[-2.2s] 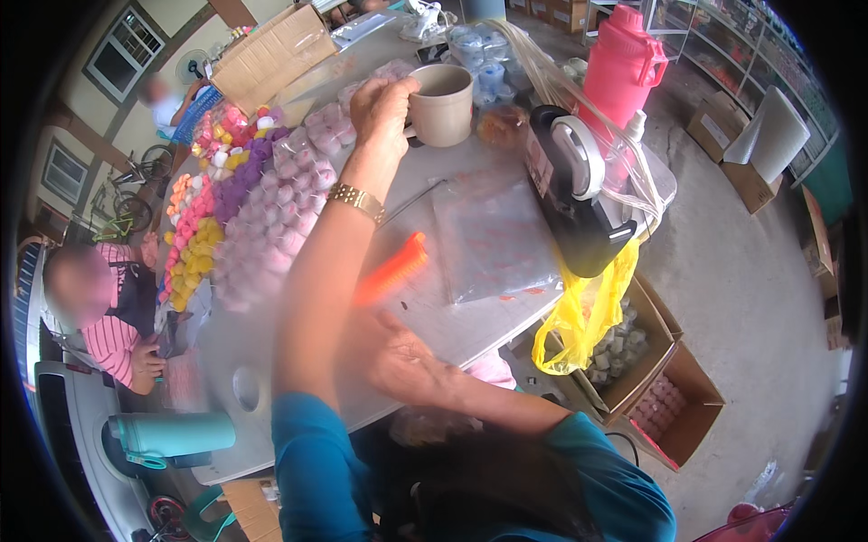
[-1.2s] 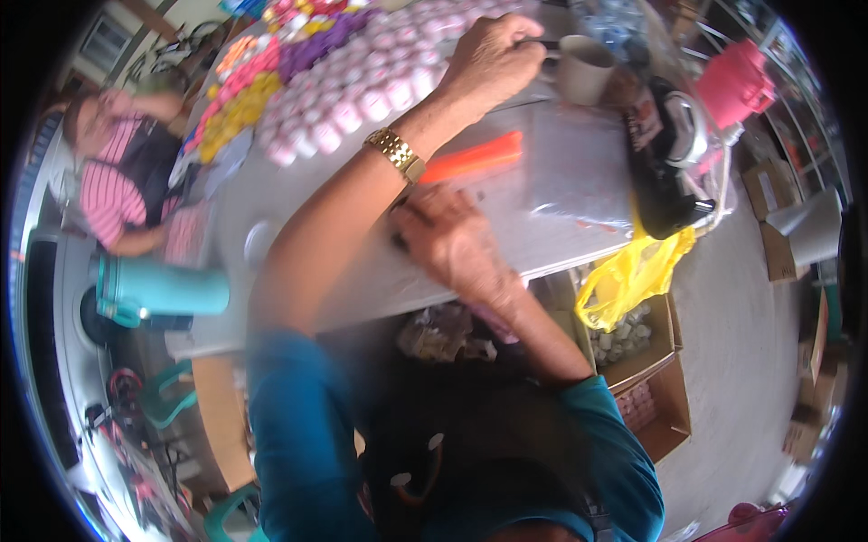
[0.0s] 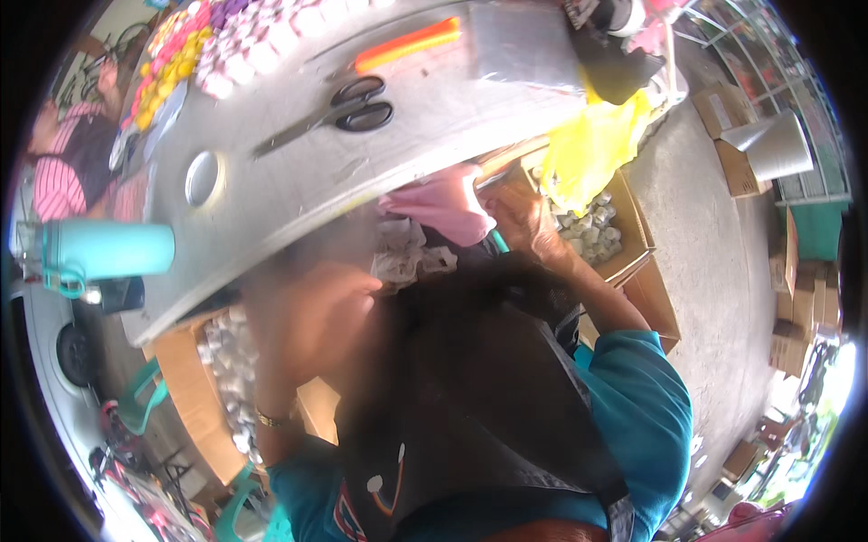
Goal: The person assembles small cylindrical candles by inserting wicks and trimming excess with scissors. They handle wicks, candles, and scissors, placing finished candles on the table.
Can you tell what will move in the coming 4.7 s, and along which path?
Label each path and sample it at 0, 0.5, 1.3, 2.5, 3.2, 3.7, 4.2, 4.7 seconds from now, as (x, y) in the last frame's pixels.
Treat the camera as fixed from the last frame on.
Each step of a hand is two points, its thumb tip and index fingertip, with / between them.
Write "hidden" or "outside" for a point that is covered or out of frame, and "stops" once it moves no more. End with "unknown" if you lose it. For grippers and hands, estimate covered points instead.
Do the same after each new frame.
light green cloth: hidden hidden hidden hidden hidden (379, 345) (388, 337) (274, 297)
left hand: (363, 302)/(369, 288) (380, 391)/(373, 353) (371, 361)/(363, 350) (395, 343)/(377, 342) (379, 339)/(373, 340) (390, 341)/(381, 324) (389, 334)/(380, 323) (381, 344)/(392, 334)
right hand: (496, 203)/(485, 195) (438, 318)/(422, 320) (443, 338)/(425, 345) (400, 328)/(387, 329) (409, 332)/(387, 330) (376, 297)/(392, 292) (394, 335)/(417, 320) (595, 356)/(520, 351)

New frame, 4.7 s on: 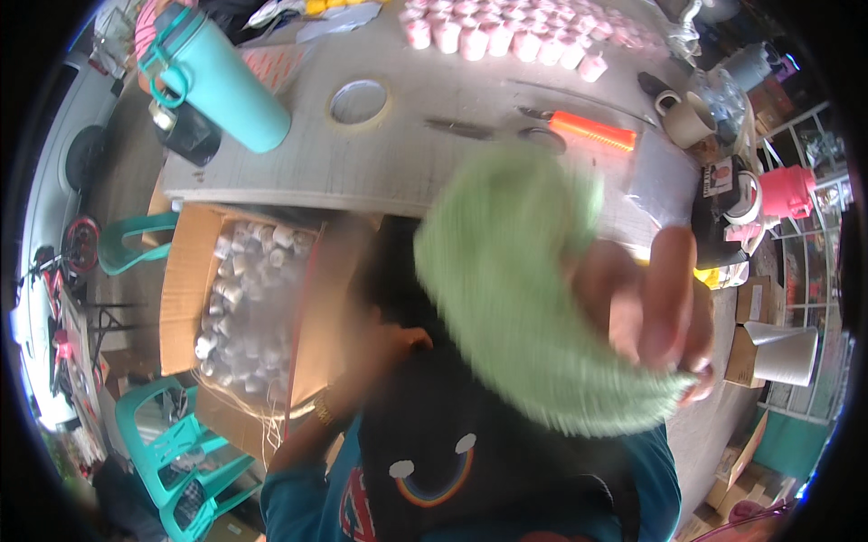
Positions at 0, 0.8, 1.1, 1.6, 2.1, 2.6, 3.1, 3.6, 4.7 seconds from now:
light green cloth: (522, 285) (462, 321) (462, 329) (428, 326) (401, 345) (397, 348) (416, 342) hidden hidden
left hand: (405, 344)/(419, 340) (412, 344)/(421, 321) (391, 322)/(399, 318) (420, 329)/(424, 308) (397, 337)/(407, 316) (392, 332)/(413, 304) (387, 333)/(404, 322) (392, 338)/(404, 327) (286, 294)/(285, 282)
right hand: (708, 399)/(685, 387) (478, 308)/(481, 304) (482, 354)/(473, 323) (467, 361)/(446, 325) (434, 355)/(436, 348) (403, 311)/(369, 290) (461, 359)/(444, 336) (429, 338)/(424, 326) (467, 314)/(446, 293)

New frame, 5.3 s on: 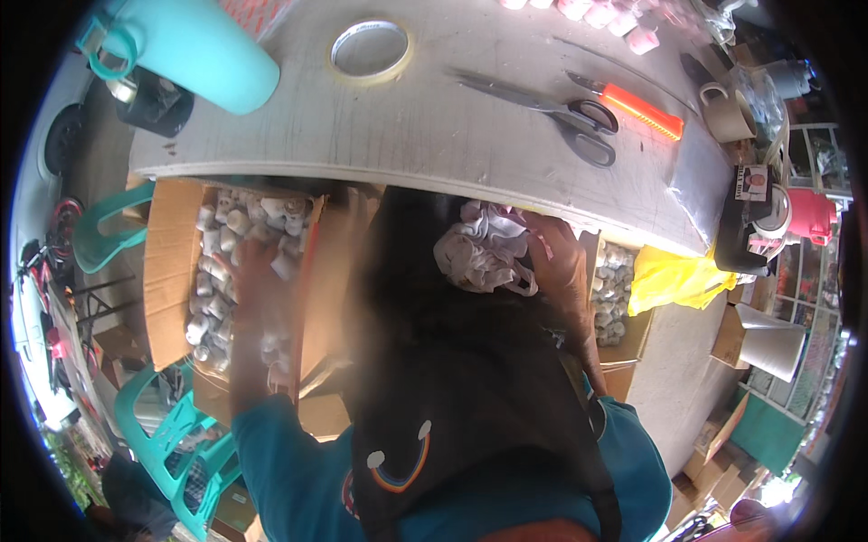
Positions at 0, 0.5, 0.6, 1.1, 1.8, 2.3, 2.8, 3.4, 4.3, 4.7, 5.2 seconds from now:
white rag: (484, 249) (467, 249) (466, 248) (470, 268) (521, 271) (465, 289) (446, 287) (462, 300) (460, 303) (469, 296) (475, 296)
black-handled scissors: (559, 117) (559, 117) (559, 117) (559, 117) (559, 117) (559, 117) (595, 128) (679, 108) (708, 179) (703, 202) (703, 202)
orange utility knife: (637, 110) (637, 110) (637, 110) (637, 110) (637, 110) (637, 110) (637, 110) (661, 94) (704, 152) (715, 160) (715, 160)
left hand: (274, 268)/(276, 246) (265, 262)/(277, 244) (270, 261)/(277, 246) (264, 263)/(237, 240) (491, 232)/(495, 195) (477, 276)/(478, 242) (453, 289)/(448, 253) (467, 292)/(471, 267) (456, 287)/(467, 273) (453, 266)/(476, 264) (469, 285)/(477, 260)
right hand: (534, 238)/(526, 214) (488, 265)/(478, 247) (483, 272)/(475, 249) (476, 284)/(470, 234) (499, 271)/(555, 217) (532, 128)/(545, 87) (556, 109)/(546, 83) (650, 103)/(667, 97) (689, 138)/(697, 133) (648, 84)/(643, 70) (702, 41)/(704, 30)

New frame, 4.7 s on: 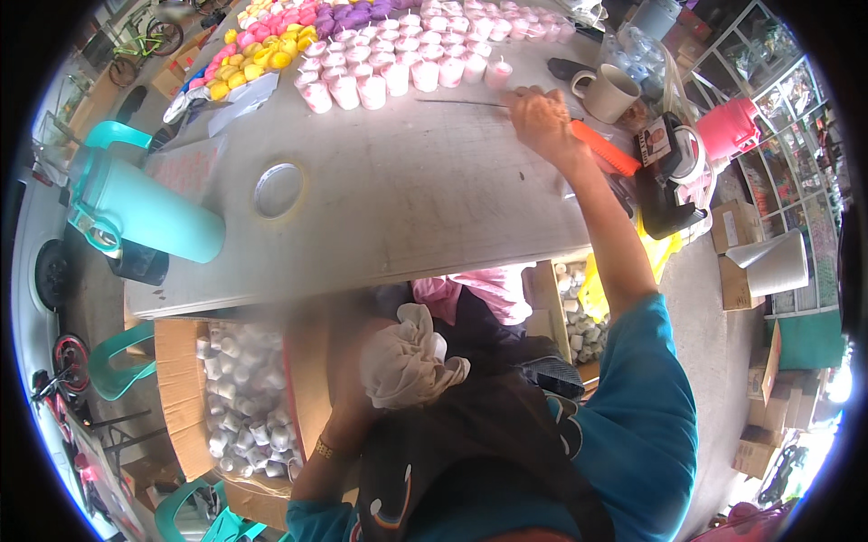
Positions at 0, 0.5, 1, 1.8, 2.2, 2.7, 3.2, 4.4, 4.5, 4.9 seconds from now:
white rag: (410, 360) (411, 359) (397, 245) (458, 94) (462, 91) (461, 97) (514, 117) (336, 145) (361, 135) (340, 194)
roll of clear tape: (278, 190) (278, 190) (278, 190) (278, 190) (278, 190) (266, 183) (249, 177) stops
left hand: (387, 341)/(409, 333) (402, 351)/(406, 330) (392, 251)/(392, 203) (360, 159)/(365, 156) (338, 185)/(341, 182) (286, 190)/(278, 193) (267, 185)/(262, 192) stops
right hand: (522, 110)/(514, 100) (538, 44)/(537, 32) (436, 291)/(415, 210) (454, 102)/(441, 77) (462, 88)/(454, 66) (454, 105)/(443, 82) (497, 130)/(489, 98) (330, 137)/(317, 119) (331, 121)/(311, 111) (353, 213)/(316, 214)

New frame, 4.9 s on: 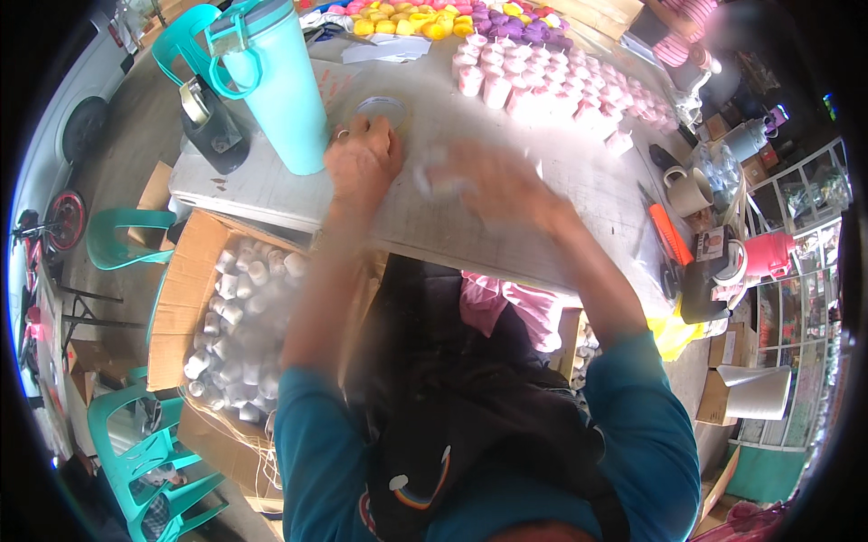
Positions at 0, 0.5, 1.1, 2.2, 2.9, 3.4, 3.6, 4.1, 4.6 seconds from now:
white rag: (468, 176) (580, 190) (522, 318) (528, 328) (594, 341) (578, 301) (629, 304) (690, 383) (662, 393)
small pink candle: hidden hidden hidden (499, 263) (493, 323) (538, 331) (598, 354) (698, 390) (668, 395)
left hand: (387, 130)/(380, 139) (388, 131)/(379, 137) (395, 132)/(393, 129) (511, 295)/(512, 233) (504, 320)/(504, 306) (527, 327)/(533, 316) (513, 309)/(510, 291) (482, 274)/(479, 260) (567, 305)/(567, 293)
right hand: (466, 198)/(433, 183) (543, 202)/(539, 169) (533, 350)/(521, 319) (514, 288)/(515, 255) (626, 322)/(620, 311) (561, 315)/(605, 286) (652, 315)/(675, 299) (724, 403)/(720, 390) (688, 399)/(691, 395)

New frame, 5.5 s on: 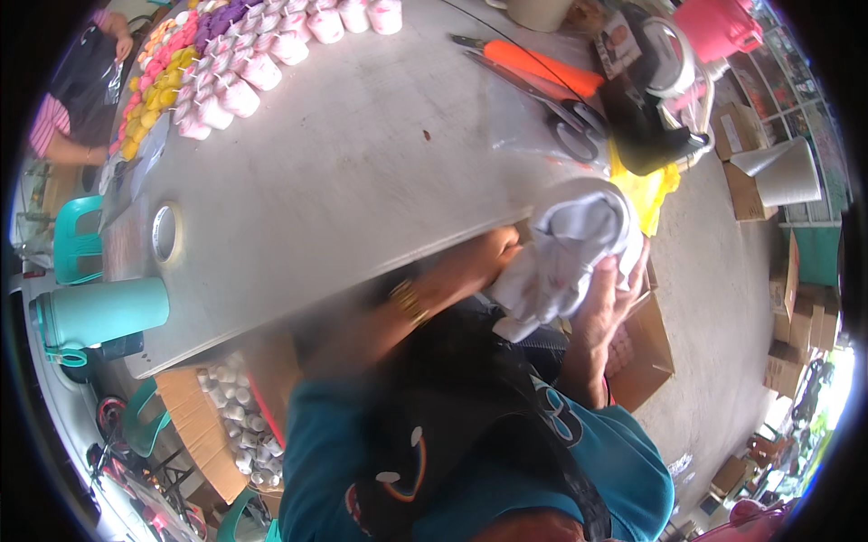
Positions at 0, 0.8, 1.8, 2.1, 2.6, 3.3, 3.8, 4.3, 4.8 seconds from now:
white rag: (567, 251) (452, 203) (405, 180) (433, 192) stops
small pink candle: hidden (390, 314) (349, 364) (329, 362) (300, 361) hidden hidden hidden hidden
white wick strings: hidden hidden hidden (287, 496) (287, 496) (287, 496) (325, 491) (257, 493) (263, 493)
left hand: (509, 259)/(504, 253) (421, 338)/(394, 279) (365, 345)/(349, 342) (350, 349)/(326, 344) (338, 355)/(314, 345) (239, 450)/(237, 446) (314, 465)/(307, 467) (252, 459)/(254, 459) (263, 451)/(260, 451)
right hand: (603, 253)/(616, 224) (452, 190)/(519, 138) (382, 176)/(381, 137) (408, 152)/(424, 106) (584, 35)/(581, 23) (255, 379)/(250, 378) (275, 368)/(270, 368) (260, 412)/(248, 412) (246, 443)/(257, 447)

